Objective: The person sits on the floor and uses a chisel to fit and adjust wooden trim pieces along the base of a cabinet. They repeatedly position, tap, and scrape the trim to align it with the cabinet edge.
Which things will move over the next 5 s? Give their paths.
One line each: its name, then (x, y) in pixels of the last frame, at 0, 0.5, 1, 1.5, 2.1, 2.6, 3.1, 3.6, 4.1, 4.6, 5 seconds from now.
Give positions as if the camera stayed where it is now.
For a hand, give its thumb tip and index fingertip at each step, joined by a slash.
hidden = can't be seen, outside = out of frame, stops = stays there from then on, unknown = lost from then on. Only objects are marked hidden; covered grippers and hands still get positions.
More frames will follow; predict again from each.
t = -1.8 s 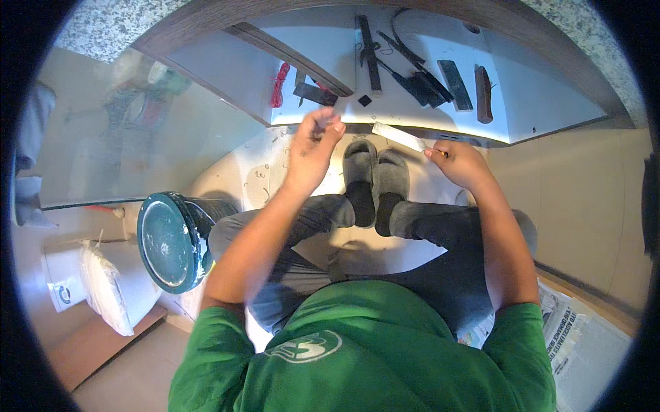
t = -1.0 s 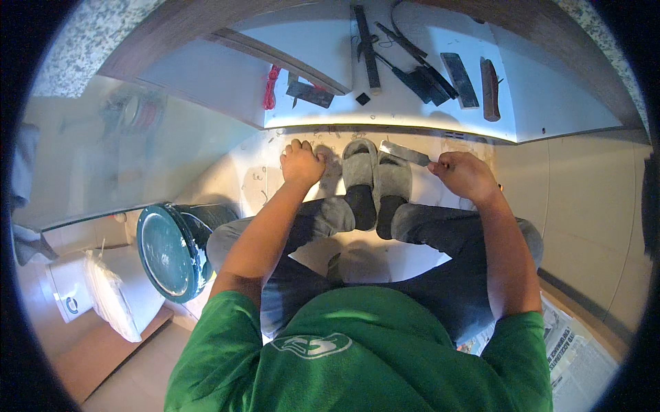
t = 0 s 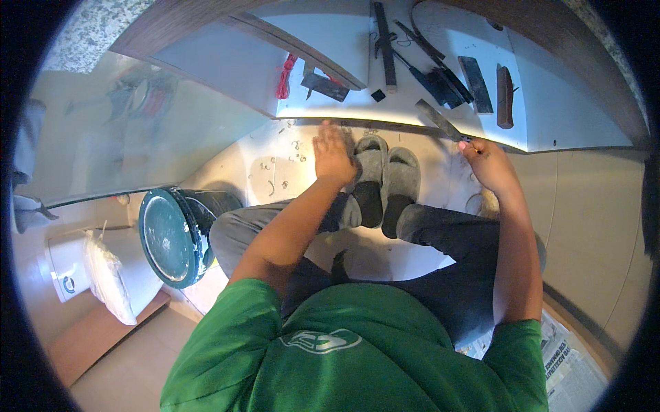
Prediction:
left hand: (351, 161)/(333, 125) (370, 154)/(370, 115) (391, 150)/(397, 118) (450, 158)/(453, 142) (466, 145)/(465, 142) (461, 141)/(457, 138) (463, 142)/(457, 140) (461, 139)/(454, 137) (461, 137)/(454, 137) (458, 137)/(454, 137) (451, 138)/(446, 137)
right hand: (460, 144)/(471, 160) (457, 161)/(464, 157) (458, 158)/(463, 151) (464, 160)/(470, 146) (489, 153)/(505, 162) (481, 137)/(502, 150) (483, 136)/(504, 150) (481, 134)/(500, 149) (482, 132)/(503, 147) (480, 133)/(500, 146) (473, 134)/(495, 148)

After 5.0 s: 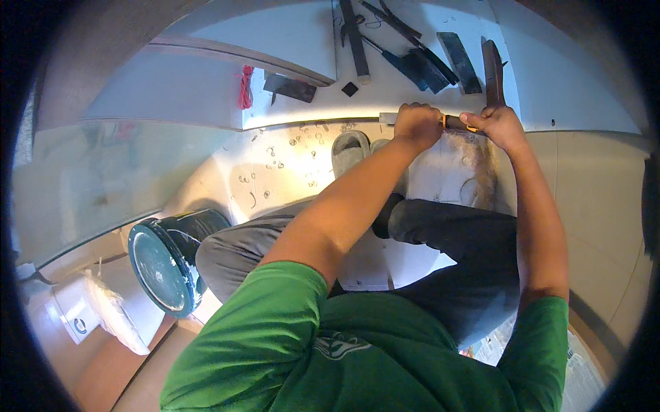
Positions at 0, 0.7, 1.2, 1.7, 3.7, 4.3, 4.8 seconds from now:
flat metal file with black and orange handle: (434, 121) (427, 119) (433, 121) (433, 119) (426, 121) (418, 117) (425, 119)
left hand: (436, 123)/(431, 122) (432, 126)/(429, 123) (434, 124)/(430, 124) (434, 120)/(430, 121) (427, 124)/(422, 124) stops
right hand: (461, 118)/(486, 131) (458, 119)/(479, 132) (460, 119)/(480, 131) (460, 115)/(483, 129) (454, 117)/(476, 130) (447, 113)/(472, 128) (453, 114)/(476, 127)

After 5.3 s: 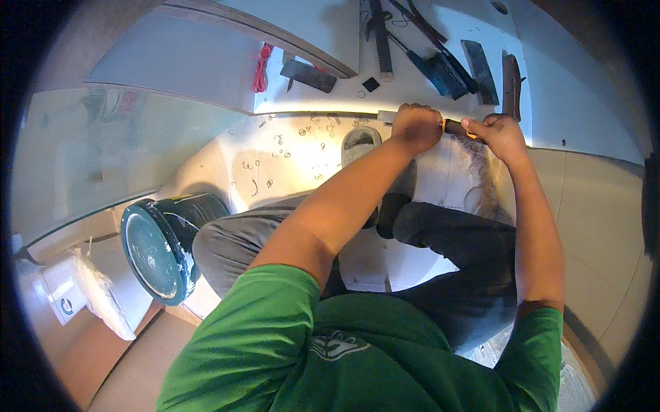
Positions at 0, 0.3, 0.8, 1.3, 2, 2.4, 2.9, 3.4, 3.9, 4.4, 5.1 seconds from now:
flat metal file with black and orange handle: (433, 123) (432, 122) (435, 121) (429, 123) (423, 121) (419, 122) (411, 122) (407, 124) (459, 119) (460, 103) (459, 103)
left hand: (438, 126)/(433, 126) (435, 125)/(430, 126) (436, 126)/(430, 126) (429, 127)/(425, 127) (426, 127)/(420, 126) (422, 127)/(416, 126) (415, 125)/(408, 126) (409, 130)/(404, 127) (340, 130)/(345, 107) (341, 135)/(348, 107) (315, 143)/(310, 107)
right hand: (466, 122)/(486, 139) (463, 123)/(483, 139) (463, 122)/(482, 138) (459, 123)/(480, 140) (456, 121)/(476, 139) (449, 122)/(472, 140) (442, 123)/(467, 142) (437, 126)/(457, 138) (495, 116)/(511, 129) (498, 108)/(511, 123) (496, 107)/(509, 120)

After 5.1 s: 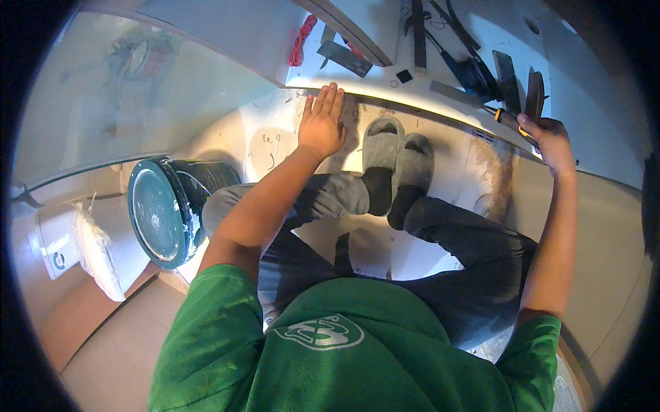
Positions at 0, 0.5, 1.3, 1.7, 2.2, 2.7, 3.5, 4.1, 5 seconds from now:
flat metal file with black and orange handle: (485, 108) (482, 109) (481, 108) (482, 107) (483, 107) (412, 121) (353, 118) (352, 102) (354, 100)
left hand: (340, 125)/(341, 89) (352, 126)/(360, 100) (389, 128)/(397, 103) (378, 126)/(385, 99) (362, 116)/(358, 96) (425, 142)/(430, 151) (332, 136)/(326, 120) (330, 113)/(324, 95) (332, 110)/(329, 91)
right hand: (519, 117)/(528, 132) (516, 118)/(528, 132) (515, 115)/(527, 132) (516, 115)/(528, 131) (516, 115)/(526, 129) (435, 162)/(423, 173) (385, 106)/(373, 106) (381, 96)/(369, 99) (385, 96)/(367, 98)

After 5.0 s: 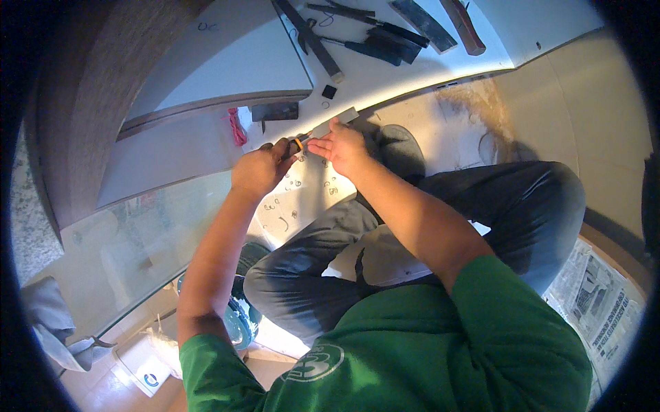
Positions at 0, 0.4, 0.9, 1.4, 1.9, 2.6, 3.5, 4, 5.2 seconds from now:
flat metal file with black and orange handle: (308, 138) (306, 140) (303, 139) (307, 139) (309, 139) (314, 137) (324, 132) (323, 135) (306, 142)
left hand: (293, 160)/(283, 145) (290, 162)/(280, 145) (289, 161)/(279, 146) (290, 162)/(280, 147) (291, 162)/(281, 146) (296, 160)/(287, 145) (306, 157)/(297, 145) (312, 155)/(301, 144) (291, 165)/(282, 152)
right hand: (332, 116)/(321, 126) (328, 118)/(320, 128) (327, 118)/(319, 128) (328, 119)/(320, 127) (329, 119)/(320, 128) (334, 117)/(326, 126) (344, 112)/(335, 122) (351, 112)/(341, 123) (329, 119)/(317, 131)

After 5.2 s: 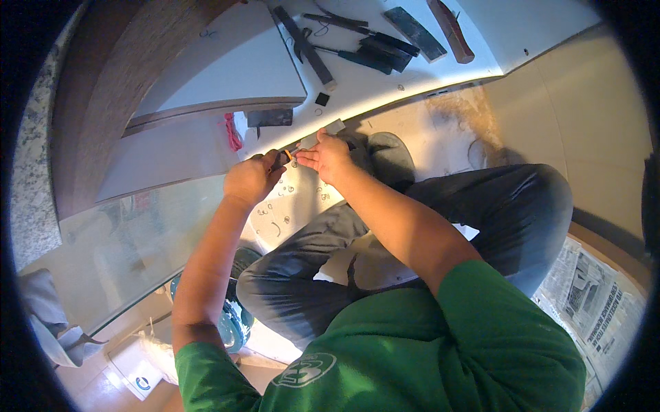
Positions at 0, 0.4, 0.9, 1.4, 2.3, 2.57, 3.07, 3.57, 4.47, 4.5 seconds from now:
flat metal file with black and orange handle: (298, 148) (296, 146) (307, 141) (314, 135) (323, 132) (325, 131) (319, 133) (340, 128) (357, 124) (357, 123)
left hand: (284, 171)/(275, 158) (281, 167)/(272, 152) (288, 163)/(279, 151) (296, 155)/(287, 144) (304, 153)/(295, 138) (307, 152)/(297, 139) (307, 153)/(297, 144) (318, 149)/(310, 135) (341, 145)/(330, 133) (340, 146)/(330, 134)
right hand: (321, 127)/(309, 138) (319, 127)/(307, 138) (328, 122)/(316, 132) (337, 117)/(323, 127) (345, 115)/(332, 124) (350, 112)/(336, 125) (343, 115)/(330, 125) (360, 108)/(347, 119) (381, 106)/(370, 120) (380, 105)/(369, 119)

